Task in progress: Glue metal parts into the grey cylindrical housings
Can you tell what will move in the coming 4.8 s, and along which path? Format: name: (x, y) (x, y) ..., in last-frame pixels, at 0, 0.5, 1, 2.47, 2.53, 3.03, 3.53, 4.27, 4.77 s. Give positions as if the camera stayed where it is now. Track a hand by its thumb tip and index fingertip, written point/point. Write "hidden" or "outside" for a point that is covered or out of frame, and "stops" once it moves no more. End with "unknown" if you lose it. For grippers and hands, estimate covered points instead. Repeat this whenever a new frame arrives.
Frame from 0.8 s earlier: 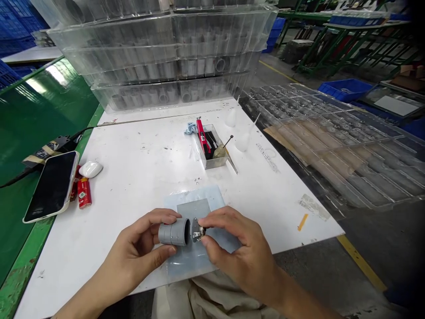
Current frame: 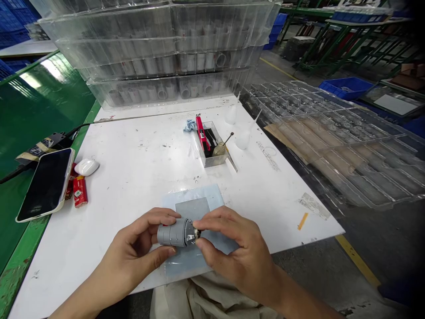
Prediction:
grey cylindrical housing with red mark: (174, 233) (174, 235) (176, 229) (183, 222) (183, 222) (184, 223) (187, 231) (191, 235) (193, 242)
small round metal part: (193, 233) (191, 235) (194, 226) (185, 225) (185, 225) (184, 224) (187, 231) (191, 233) hidden
thin glue applicator rod: (227, 140) (227, 140) (227, 140) (210, 188) (209, 192) (191, 205) (252, 136) (269, 105) (202, 235)
left hand: (172, 242)/(173, 223) (173, 246)/(172, 226) (173, 243)/(176, 214) (186, 235)/(175, 196) (186, 234)/(175, 195) (185, 234)/(177, 196) (187, 239)/(178, 204) (184, 246)/(183, 208) (182, 250)/(188, 214)

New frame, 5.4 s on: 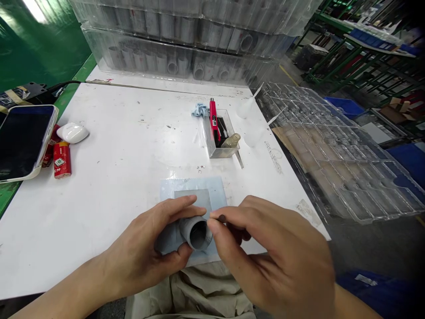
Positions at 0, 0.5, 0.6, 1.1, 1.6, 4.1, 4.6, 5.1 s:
grey cylindrical housing with red mark: (195, 231) (195, 232) (195, 232) (195, 231) (166, 220) hidden hidden hidden
thin glue applicator rod: (214, 221) (285, 145) (294, 136) (243, 134) stops
left hand: (181, 241)/(194, 198) (178, 239)/(193, 199) (178, 239)/(192, 199) (177, 239)/(191, 199) (153, 224)/(184, 189) unknown

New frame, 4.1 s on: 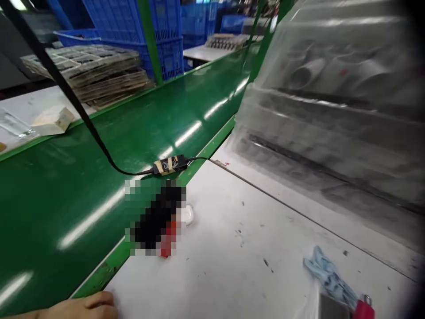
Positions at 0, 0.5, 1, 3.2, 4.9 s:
bunch of grey cylindrical housings: hidden hidden (337, 6) (330, 65) (305, 123)

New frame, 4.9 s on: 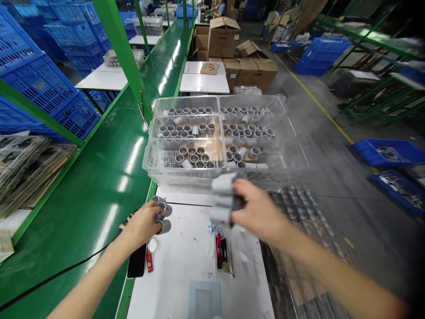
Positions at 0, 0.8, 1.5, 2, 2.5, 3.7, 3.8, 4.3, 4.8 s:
bunch of grey cylindrical housings: (224, 198) (170, 221) (173, 220) stops
left hand: (160, 221)/(159, 218) (162, 227)/(161, 221) (193, 165)/(188, 161) (186, 164)/(181, 162) (217, 160)/(213, 157) (237, 168)/(234, 162) (238, 168)/(234, 164) (198, 149)/(198, 149) (186, 155)/(181, 154)
right hand: (221, 209)/(218, 186) (167, 224)/(169, 217) (258, 160)/(262, 160) (258, 163)/(261, 160) (254, 161)/(258, 160) (244, 152)/(248, 151) (244, 152)/(249, 150) (250, 152)/(255, 153) (249, 154)/(253, 154)

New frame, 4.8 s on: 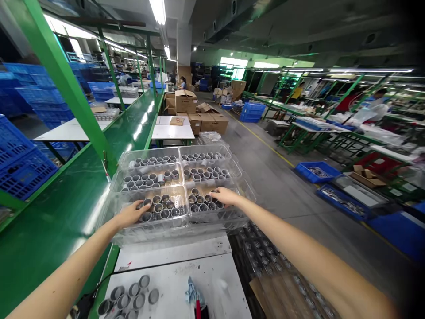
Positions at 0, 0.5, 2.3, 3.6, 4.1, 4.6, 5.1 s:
bunch of grey cylindrical housings: (147, 209) (153, 206) (154, 207) (121, 263) outside outside outside
bunch of grey cylindrical housings: (212, 201) (210, 201) hidden (185, 244) (162, 270) (154, 292) (144, 311)
left hand: (151, 205)/(146, 203) (158, 208)/(154, 199) (161, 212)/(155, 205) (115, 280)/(118, 255) outside outside (135, 302)/(141, 288)

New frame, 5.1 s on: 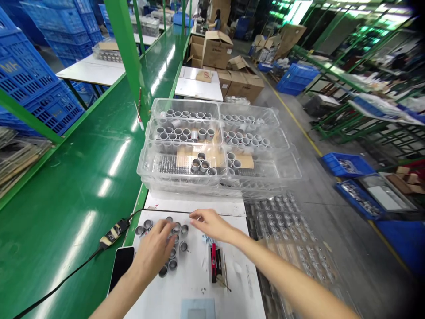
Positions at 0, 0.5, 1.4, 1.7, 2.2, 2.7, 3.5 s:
bunch of grey cylindrical housings: (203, 166) (206, 166) (211, 165) (211, 167) (210, 168) (187, 169) (163, 285)
bunch of grey cylindrical housings: (233, 164) (231, 164) (229, 164) (230, 166) (229, 167) (210, 205) (182, 263)
left hand: (172, 235)/(176, 227) (209, 169)/(203, 160) (212, 169)/(209, 162) (210, 170)/(211, 159) (212, 175)/(210, 171) (186, 181)/(189, 177) (169, 297)/(168, 289)
right hand: (191, 222)/(190, 219) (227, 168)/(229, 161) (225, 168)/(228, 165) (230, 170)/(230, 159) (225, 172)/(227, 170) unknown

